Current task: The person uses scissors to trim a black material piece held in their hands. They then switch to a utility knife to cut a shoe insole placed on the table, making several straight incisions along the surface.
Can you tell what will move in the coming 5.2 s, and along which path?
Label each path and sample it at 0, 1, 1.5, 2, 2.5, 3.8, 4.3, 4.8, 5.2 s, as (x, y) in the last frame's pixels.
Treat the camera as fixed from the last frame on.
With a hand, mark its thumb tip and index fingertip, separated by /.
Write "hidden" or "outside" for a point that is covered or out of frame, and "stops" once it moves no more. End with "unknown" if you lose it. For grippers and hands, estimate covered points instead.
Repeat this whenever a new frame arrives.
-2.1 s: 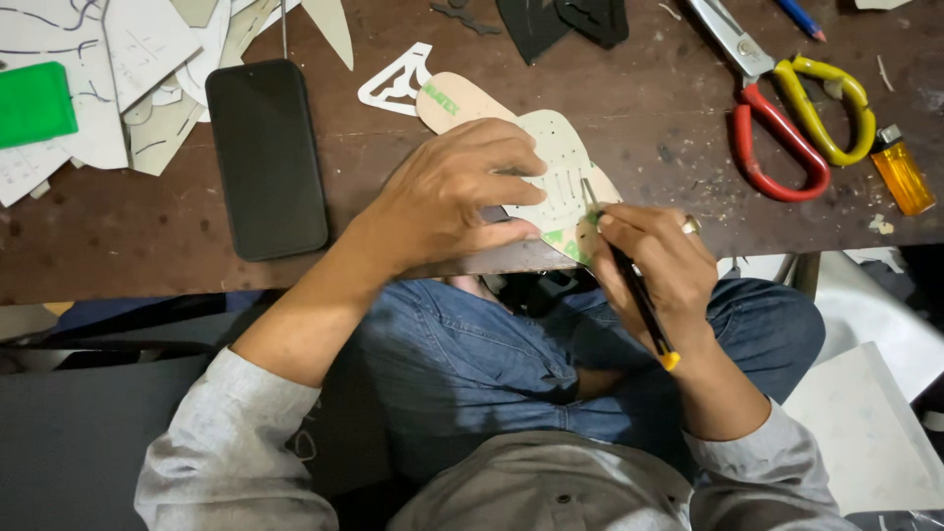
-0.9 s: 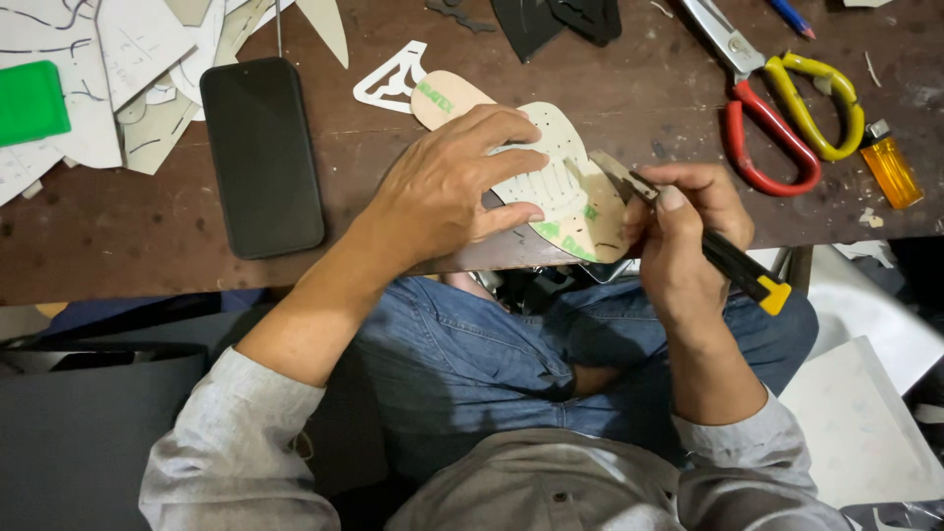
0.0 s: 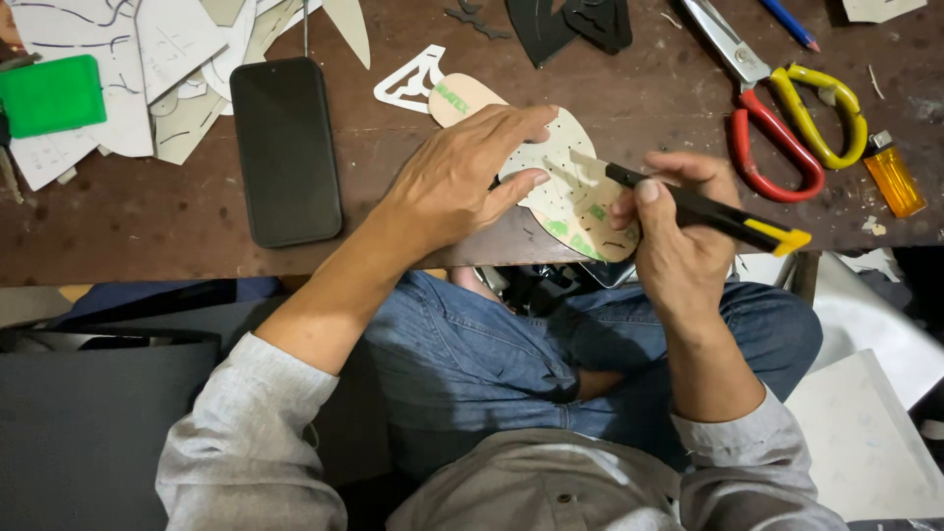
black and yellow utility knife: (699, 208) (682, 227) (661, 227) (637, 153) (616, 176) (697, 170) (623, 193) (621, 189) (622, 205)
left hand: (545, 175)/(553, 126) (549, 208)/(556, 129) (553, 193)/(557, 124) (537, 152)/(522, 163) (551, 155)/(528, 158) (549, 201)/(547, 139) (551, 172)/(533, 164) (542, 176)/(537, 166) (558, 197)/(556, 159)
right hand: (645, 180)/(647, 156) (654, 185)/(677, 168) (613, 199)/(646, 189) (620, 188)/(651, 132) (587, 170)/(601, 165) (697, 146)/(677, 141) (595, 201)/(602, 172) (587, 193)/(597, 174) (577, 195)/(577, 187)

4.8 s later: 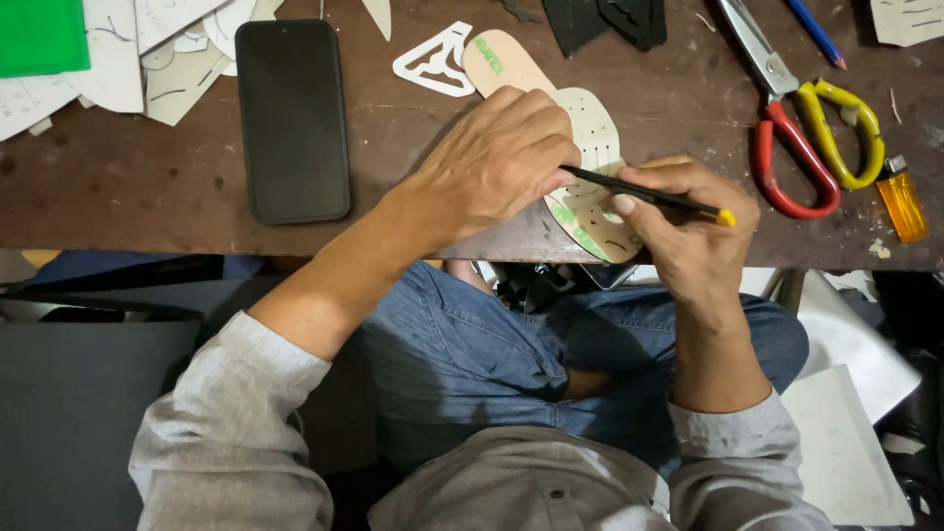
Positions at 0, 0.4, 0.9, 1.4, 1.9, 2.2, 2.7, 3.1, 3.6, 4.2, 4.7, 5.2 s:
black and yellow utility knife: (649, 193) (652, 210) (665, 231) (648, 213) (641, 214) (633, 217) (632, 226) (632, 236) (637, 243) (639, 251) (654, 215) (645, 210)
left hand: (568, 173)/(566, 162) (585, 197)/(588, 156) (572, 209)/(578, 149) stops
right hand: (613, 194)/(626, 176) (606, 196)/(606, 187) (635, 194)/(630, 189) (614, 179)/(617, 174) (610, 179)/(612, 177) (607, 185)/(609, 189) (609, 191)/(609, 190) (608, 198)/(612, 202) (613, 210)/(616, 213) (615, 212)/(619, 215) (622, 178)/(622, 180) (614, 178)/(614, 179)

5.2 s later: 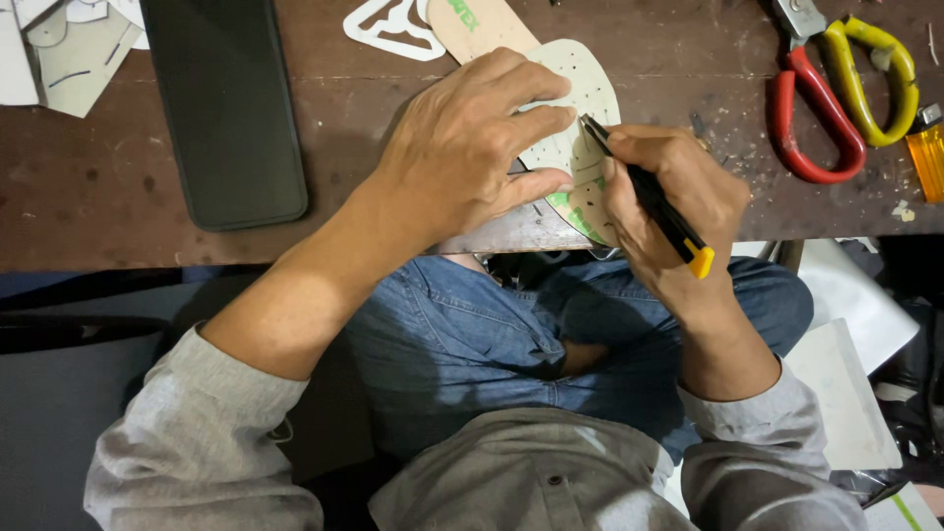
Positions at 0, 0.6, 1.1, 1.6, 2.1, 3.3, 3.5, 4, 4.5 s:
black and yellow utility knife: (647, 193) (643, 206) (646, 218) (648, 230) (666, 229) (689, 181) (694, 183) (692, 193) (696, 196)
left hand: (565, 189)/(563, 119) (563, 187)/(562, 118) (564, 188)/(562, 119) (565, 188)/(564, 121) (565, 186)/(569, 117) (567, 168)/(586, 114) (571, 159)/(587, 129) (573, 125)/(576, 126) (582, 131)/(596, 103)
right hand: (611, 155)/(611, 157) (613, 167)/(613, 170) (619, 174)/(621, 183) (621, 188)/(621, 195) (635, 189)/(633, 190) (644, 145)/(640, 144) (654, 146)/(652, 146) (657, 153)/(651, 157) (663, 153)/(656, 158)

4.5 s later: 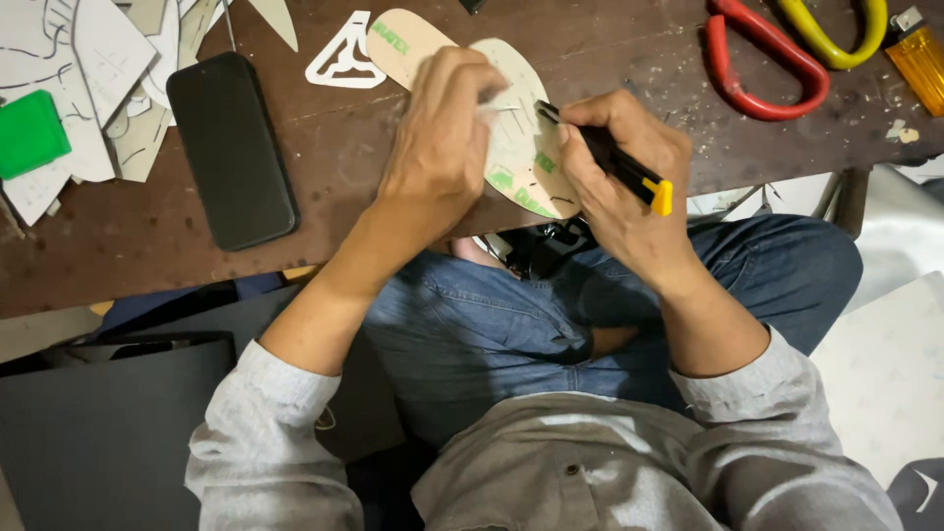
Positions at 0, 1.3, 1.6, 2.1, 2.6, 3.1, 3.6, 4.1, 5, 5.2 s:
black and yellow utility knife: (608, 155) (599, 146) (603, 143) (610, 142) (609, 148) (604, 151) (605, 153) (602, 156) (575, 169) (583, 165)
white perforated pattern piece: (497, 103) (476, 106) (477, 107) (485, 106) (487, 104) (490, 105) (491, 104) (487, 106) (475, 108) (478, 107)
left hand: (500, 118)/(503, 91) (520, 159)/(481, 115) (520, 158)/(485, 112) (528, 134)/(504, 111) (495, 97)/(498, 124) (513, 123)/(495, 101) (500, 84)/(505, 101) (495, 101)/(514, 51) (471, 158)/(464, 102) (471, 161)/(464, 110)
right hand: (563, 122)/(564, 128) (547, 124)/(550, 119) (548, 128)/(553, 116) (567, 116)/(570, 112) (562, 121)/(567, 122) (559, 123)/(562, 123) (560, 124)/(561, 123) (560, 127)/(559, 125) (544, 142)/(544, 134) (550, 140)/(546, 129)

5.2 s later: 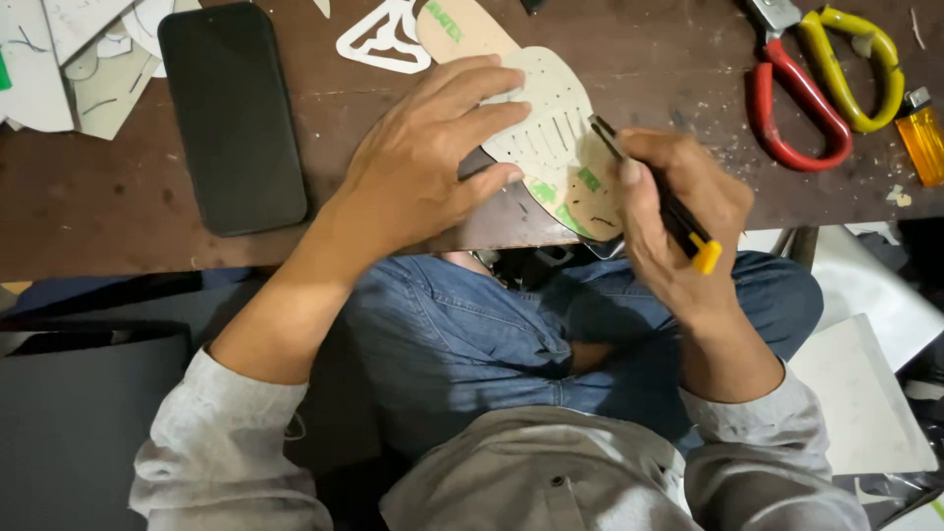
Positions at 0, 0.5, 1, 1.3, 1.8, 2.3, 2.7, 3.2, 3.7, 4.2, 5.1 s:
black and yellow utility knife: (658, 192) (609, 195) (604, 191) (599, 193) (599, 200) (601, 206) (602, 211) (610, 222) (618, 230) (601, 195) (591, 200)
right hand: (631, 162)/(618, 148) (581, 173)/(574, 155) (577, 173)/(570, 154) (574, 175)/(567, 160) (575, 185)/(571, 167) (578, 190)/(574, 175) (579, 196)/(577, 182) (588, 208)/(586, 190) (596, 216)/(592, 196) (577, 178)/(571, 160) (569, 184)/(563, 168)

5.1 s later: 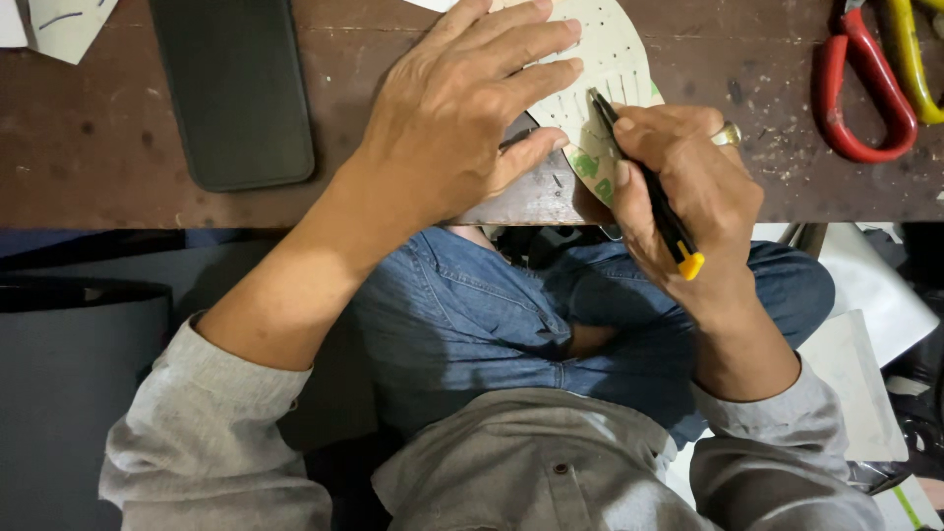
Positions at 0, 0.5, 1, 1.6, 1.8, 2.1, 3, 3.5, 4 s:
black and yellow utility knife: (646, 181) (649, 194) (654, 201) (659, 217) (682, 214) (677, 215) (687, 203) (686, 181) (728, 171)
left hand: (556, 135)/(575, 69) (560, 136)/(572, 71) (562, 136)/(572, 70) (560, 140)/(574, 72) (560, 135)/(574, 72) (561, 135)/(579, 72) (565, 133)/(579, 72) (561, 136)/(600, 60) (564, 141)/(575, 85)
right hand: (624, 161)/(617, 141) (625, 175)/(625, 152) (632, 180)/(629, 159) (638, 201)/(632, 172) (656, 198)/(651, 170) (652, 196)/(643, 172) (662, 175)/(651, 157) (651, 166)/(654, 131) (710, 131)/(697, 111)

